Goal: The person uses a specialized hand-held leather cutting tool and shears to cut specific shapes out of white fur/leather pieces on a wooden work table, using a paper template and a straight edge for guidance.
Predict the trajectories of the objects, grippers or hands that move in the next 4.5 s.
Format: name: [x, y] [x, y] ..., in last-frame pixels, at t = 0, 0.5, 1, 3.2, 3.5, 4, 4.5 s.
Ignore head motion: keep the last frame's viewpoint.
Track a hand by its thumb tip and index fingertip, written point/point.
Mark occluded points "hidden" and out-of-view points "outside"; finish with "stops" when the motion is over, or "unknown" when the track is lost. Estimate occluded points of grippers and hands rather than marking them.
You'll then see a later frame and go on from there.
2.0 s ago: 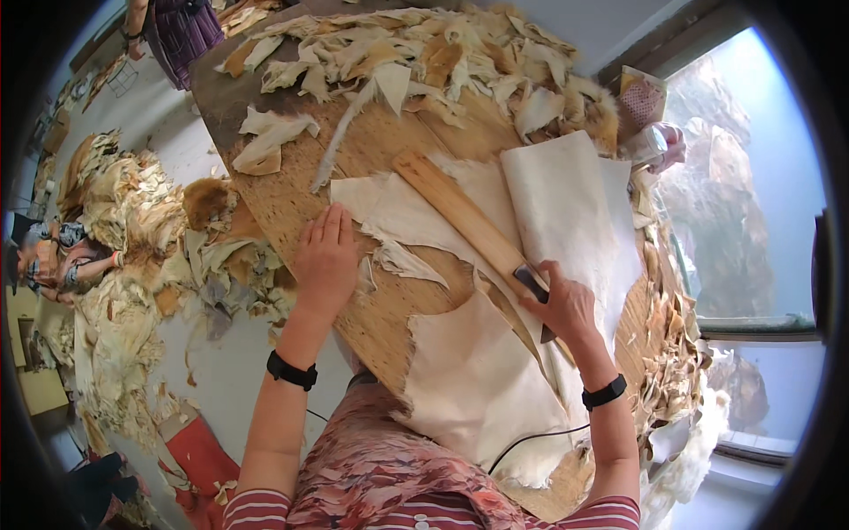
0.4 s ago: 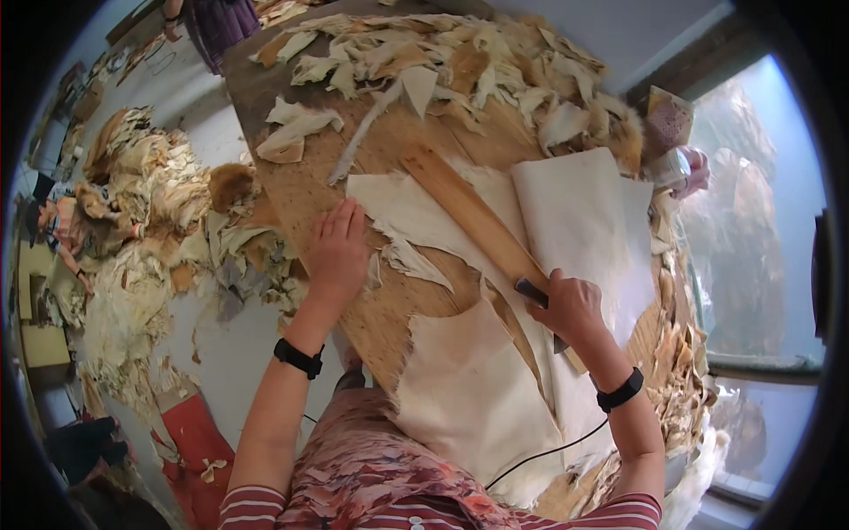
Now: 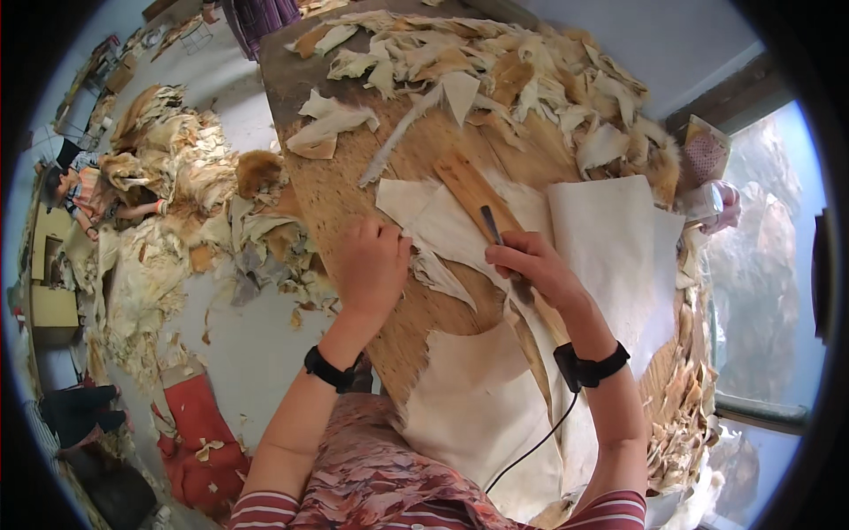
dark metal leather knife: [501, 246] [510, 200] [485, 214] [463, 231] [480, 242] [487, 239] [475, 241]
pointed white hide scrap: [440, 276] [440, 276] [440, 276] [446, 276] [448, 278] [454, 282] [460, 284]
left hand: [403, 243]/[396, 237] [399, 245]/[394, 241] [401, 234]/[401, 249] [400, 245]/[401, 246] [394, 245]/[395, 244] [427, 269]/[422, 258] [437, 278]/[432, 275]
right hand: [493, 253]/[498, 265] [513, 178]/[498, 179] [484, 195]/[469, 189] [458, 252]/[448, 245] [476, 264]/[466, 253] [474, 257]/[464, 244] [466, 261]/[458, 250]

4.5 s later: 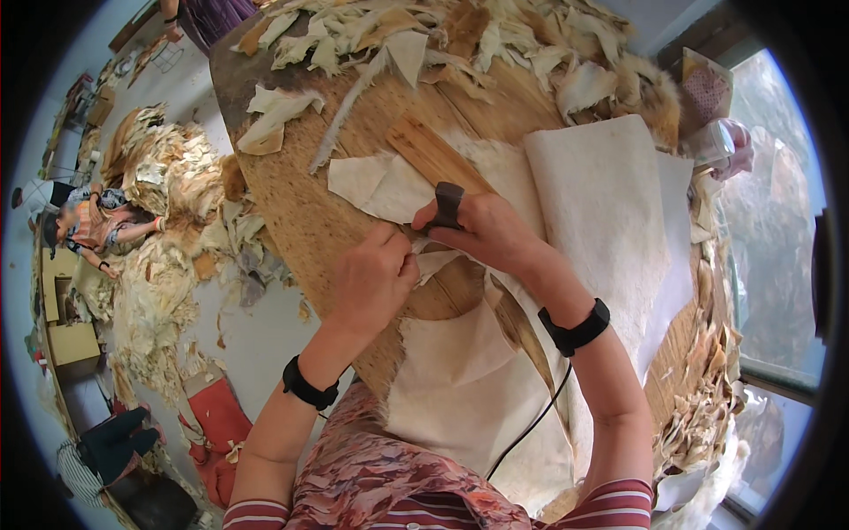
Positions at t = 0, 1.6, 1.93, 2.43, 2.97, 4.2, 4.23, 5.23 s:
dark metal leather knife: [444, 212] [519, 260] [519, 259] [527, 267] [551, 257] [515, 256] stops
pointed white hide scrap: [432, 262] [383, 289] stops
left hand: [409, 258]/[401, 255] [455, 324]/[471, 303] [418, 262]/[441, 224] [427, 263]/[443, 225] [476, 282]/[485, 266] [477, 289]/[476, 287] [477, 289]/[476, 287] [472, 298]/[469, 295]
right hand: [436, 235]/[426, 224] [508, 273]/[501, 257] [503, 269]/[497, 253] [513, 281]/[505, 265] [544, 254]/[534, 236] [502, 266]/[497, 244] [501, 266]/[497, 245] [501, 274]/[495, 260]

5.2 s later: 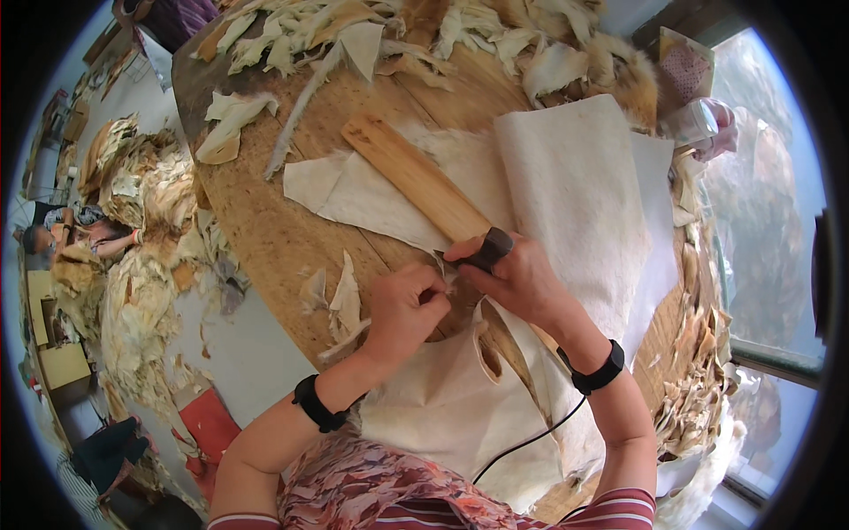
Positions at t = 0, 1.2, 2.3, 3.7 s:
dark metal leather knife: [480, 253] [368, 196] [427, 168] [335, 184]
left hand: [440, 297]/[438, 295] [415, 344]/[408, 345] [340, 314]/[335, 311] [278, 221]/[283, 200]
right hand: [470, 271]/[463, 257] [360, 217]/[351, 206] [413, 165]/[402, 145] [329, 201]/[318, 186]

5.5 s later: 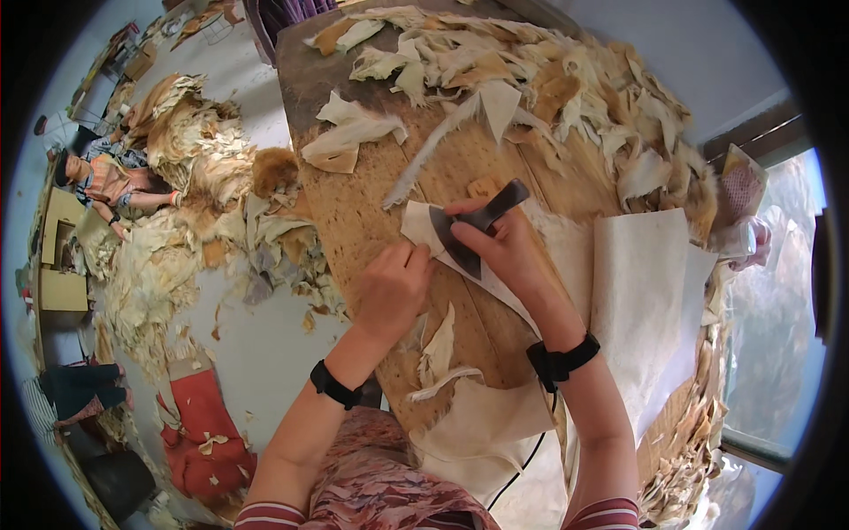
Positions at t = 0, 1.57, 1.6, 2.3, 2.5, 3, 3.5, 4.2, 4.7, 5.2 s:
dark metal leather knife: [468, 231] [453, 232] [453, 232] [452, 235] [451, 233] [433, 224] [421, 217] [634, 343] [593, 386] [579, 393]
wooden straight edge: [547, 272] [547, 272] [547, 272] [547, 272] [547, 272] [547, 272] [547, 272] [547, 272] [556, 315] [550, 323]
pointed white hide scrap: [438, 347] [438, 347] [438, 347] [438, 347] [438, 347] [438, 347] [438, 347] [438, 347] [412, 305] hidden
left hand: [424, 267]/[423, 257] [420, 267]/[416, 265] [420, 267]/[416, 266] [420, 266]/[416, 265] [415, 264]/[412, 264] [410, 272]/[407, 271] [399, 269]/[396, 271] [361, 341]/[359, 329] [406, 339]/[419, 326] [441, 395]/[474, 380]
right hand: [457, 227]/[450, 209] [438, 244]/[431, 226] [439, 243]/[431, 225] [440, 256]/[430, 238] [438, 258]/[429, 241] [422, 248]/[415, 232] [403, 240]/[396, 223] [612, 320]/[616, 336] [574, 371]/[600, 347] [558, 373]/[585, 364]

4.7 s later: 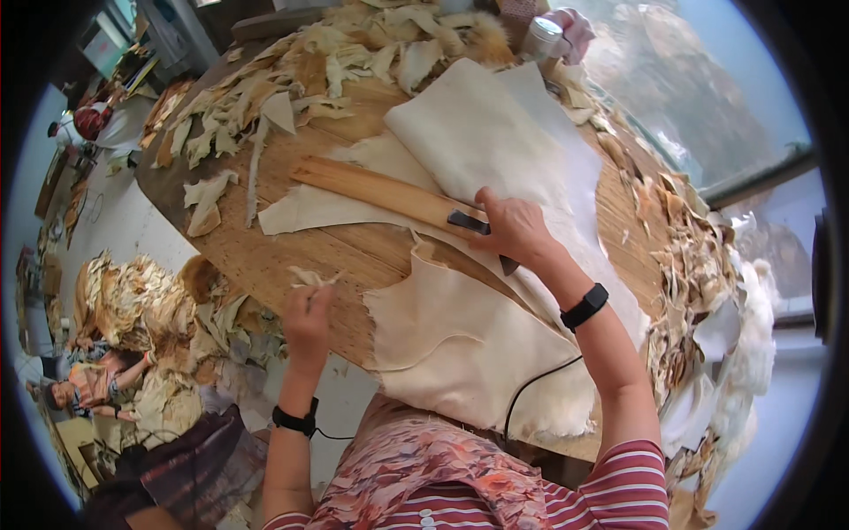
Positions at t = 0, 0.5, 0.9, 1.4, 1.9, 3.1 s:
dark metal leather knife: [478, 228] [470, 242] [617, 313] [653, 343] [662, 348] [662, 348]
wooden straight edge: [427, 208] [428, 221] [596, 260] [655, 296] [657, 285] [657, 285]
broad white hide piece with curved edge: [464, 347] [464, 347] [479, 350] [464, 336] [456, 330] [405, 309]
left hand: [329, 306]/[327, 288] [377, 327]/[384, 295] [415, 333]/[400, 289] [380, 293]/[351, 267] [362, 355]/[356, 339] [420, 301]/[410, 257]
right hand: [476, 236]/[484, 203] [465, 247]/[483, 225] [600, 315]/[618, 306] [639, 339]/[655, 345] [618, 348]/[625, 330] [519, 293]/[517, 289]

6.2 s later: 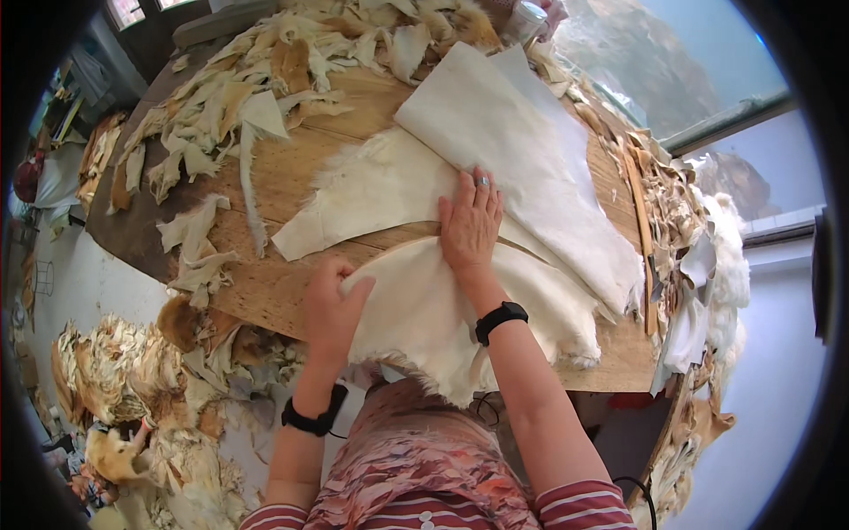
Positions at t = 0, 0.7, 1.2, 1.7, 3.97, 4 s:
broad white hide piece with curved edge: [451, 311] [443, 321] [430, 310] [436, 302] [468, 301] [447, 297]
left hand: [369, 286]/[352, 277] [362, 335]/[352, 326] [309, 313]/[301, 306] [284, 284]/[278, 287] [400, 276]/[391, 234] [399, 277]/[391, 234]
right hand: [445, 199]/[467, 173] [449, 200]/[470, 175] [469, 233]/[477, 203] [461, 286]/[458, 259] [542, 284]/[543, 263] [555, 281]/[556, 260]

